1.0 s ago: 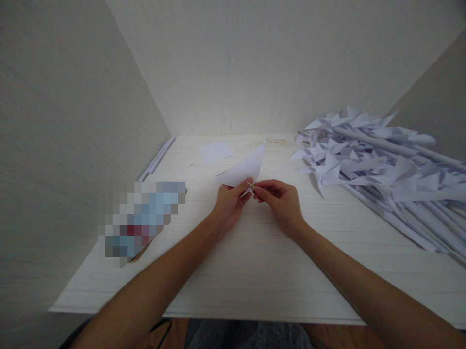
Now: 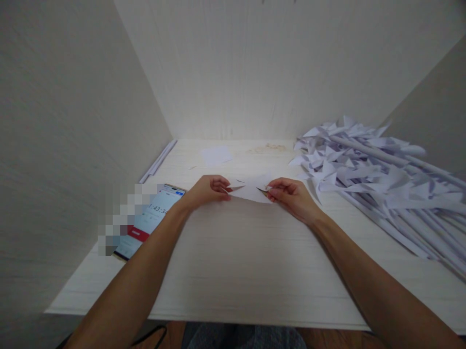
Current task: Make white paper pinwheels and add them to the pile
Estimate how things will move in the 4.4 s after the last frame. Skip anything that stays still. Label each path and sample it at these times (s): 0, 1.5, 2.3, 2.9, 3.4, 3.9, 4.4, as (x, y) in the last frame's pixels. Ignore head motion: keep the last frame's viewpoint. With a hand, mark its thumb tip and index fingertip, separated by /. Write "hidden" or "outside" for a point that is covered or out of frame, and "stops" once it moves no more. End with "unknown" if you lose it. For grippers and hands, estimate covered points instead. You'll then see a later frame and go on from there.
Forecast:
left hand: (234, 201)/(233, 189) (256, 207)/(256, 198) (253, 210)/(254, 202) (252, 209)/(254, 203) (251, 206)/(251, 200) (248, 199)/(250, 198) (247, 198)/(251, 190)
right hand: (268, 191)/(268, 188) (261, 203)/(259, 199) (260, 203)/(263, 196) (262, 206)/(260, 203) (258, 204)/(258, 202) (257, 202)/(258, 200) (258, 200)/(258, 197)

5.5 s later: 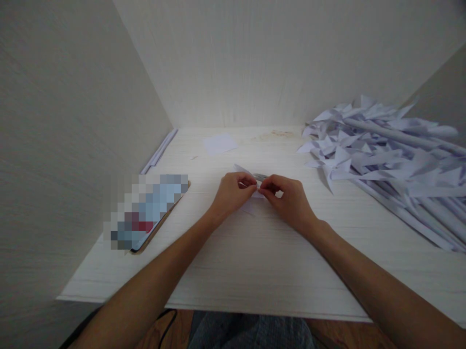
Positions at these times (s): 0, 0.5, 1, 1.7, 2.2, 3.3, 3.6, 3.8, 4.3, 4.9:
white paper pinwheel: (256, 191) (256, 193) (254, 193) (250, 189) (261, 179) (258, 179) (256, 180) (258, 183) stops
left hand: (255, 187)/(258, 186) (252, 188)/(255, 191) (253, 182)/(254, 186) (245, 169)/(247, 171) (246, 199)/(256, 182) (256, 182)/(245, 176) (252, 178)/(252, 178) (253, 184)/(256, 183) (253, 189)/(258, 188) (254, 190)/(257, 190)
right hand: (261, 190)/(261, 193) (261, 191)/(258, 195) (257, 185)/(264, 189) (263, 182)/(271, 181) (277, 173)/(285, 174) (270, 180)/(273, 178) (269, 182)/(271, 179) (268, 182)/(270, 180) (265, 185)/(263, 187) (266, 188)/(260, 192)

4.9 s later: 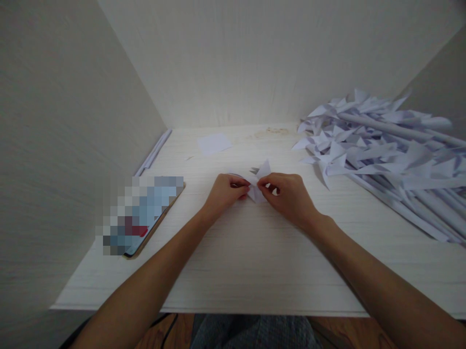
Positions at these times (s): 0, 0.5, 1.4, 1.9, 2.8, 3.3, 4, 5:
white paper pinwheel: (256, 184) (255, 183) (257, 182) (259, 182) (253, 177) (245, 183) (251, 178) (257, 179)
left hand: (250, 190)/(253, 189) (249, 190)/(253, 192) (253, 190)/(255, 191) (256, 188)/(255, 186) (235, 168)/(233, 168) (235, 171)/(230, 173) (242, 172)/(242, 172) (250, 181)/(243, 187)
right hand: (261, 187)/(255, 191) (261, 189)/(256, 193) (256, 186)/(257, 189) (255, 184)/(262, 185) (264, 177)/(270, 177) (251, 185)/(259, 186) (256, 179)/(262, 180) (257, 181)/(264, 181)

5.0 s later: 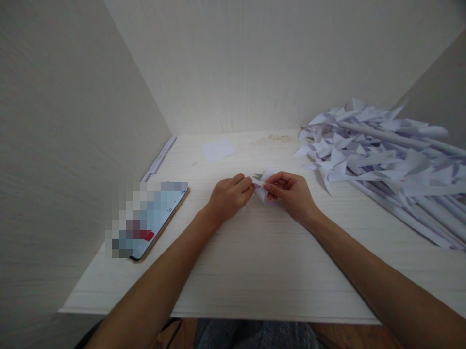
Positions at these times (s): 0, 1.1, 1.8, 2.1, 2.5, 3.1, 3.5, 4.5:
white paper pinwheel: (261, 185) (261, 185) (259, 198) (262, 200) (263, 200) (261, 200) (261, 201) (264, 203)
left hand: (254, 187)/(247, 193) (254, 190)/(249, 195) (257, 194)/(256, 198) (257, 197)/(257, 200) (261, 197)/(260, 199) (256, 199)/(258, 202) (255, 200)/(256, 203) (259, 202)/(257, 206)
right hand: (261, 187)/(268, 187) (261, 192)/(266, 189) (262, 194)/(264, 195) (263, 191)/(266, 193) (264, 191)/(265, 193) (265, 191)/(266, 194) (267, 193)/(266, 196) (268, 197)/(270, 200)

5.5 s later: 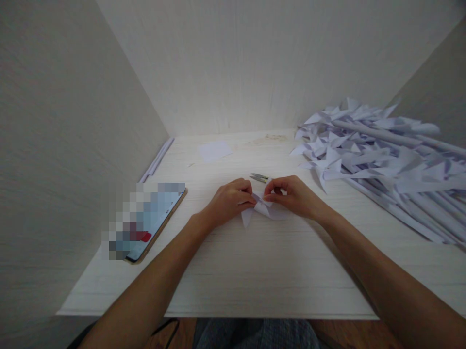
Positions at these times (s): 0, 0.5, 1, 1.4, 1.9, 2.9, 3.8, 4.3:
white paper pinwheel: (260, 203) (260, 203) (259, 201) (260, 201) (259, 197) (257, 191) stops
left hand: (255, 203)/(254, 206) (255, 201)/(253, 206) (256, 201)/(253, 206) (256, 203)/(253, 207) (255, 199)/(250, 203) (249, 193)/(245, 198) (253, 194)/(247, 198) (253, 196)/(248, 200)
right hand: (264, 198)/(265, 202) (263, 195)/(264, 199) (263, 193)/(264, 197) (263, 198)/(262, 201) (265, 196)/(259, 202) (262, 190)/(263, 191) stops

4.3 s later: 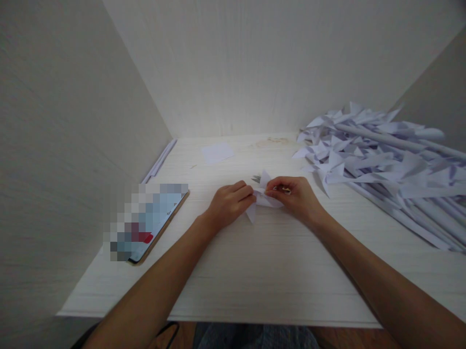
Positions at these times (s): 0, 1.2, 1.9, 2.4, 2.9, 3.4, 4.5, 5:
white paper pinwheel: (262, 195) (262, 195) (261, 189) (261, 186) (260, 186) (264, 182) (255, 189) (256, 190)
left hand: (256, 198)/(251, 202) (256, 198)/(253, 199) (255, 190)/(252, 194) (254, 188)/(256, 190) (255, 190)/(258, 193) (256, 188)/(262, 188) (248, 183)/(258, 183) (250, 187)/(256, 183)
right hand: (265, 192)/(265, 194) (267, 194)/(265, 200) (266, 188)/(267, 189) (266, 186)/(266, 187) (263, 188)/(263, 190) (266, 183)/(267, 183) (262, 187)/(264, 187) (263, 188)/(262, 191)

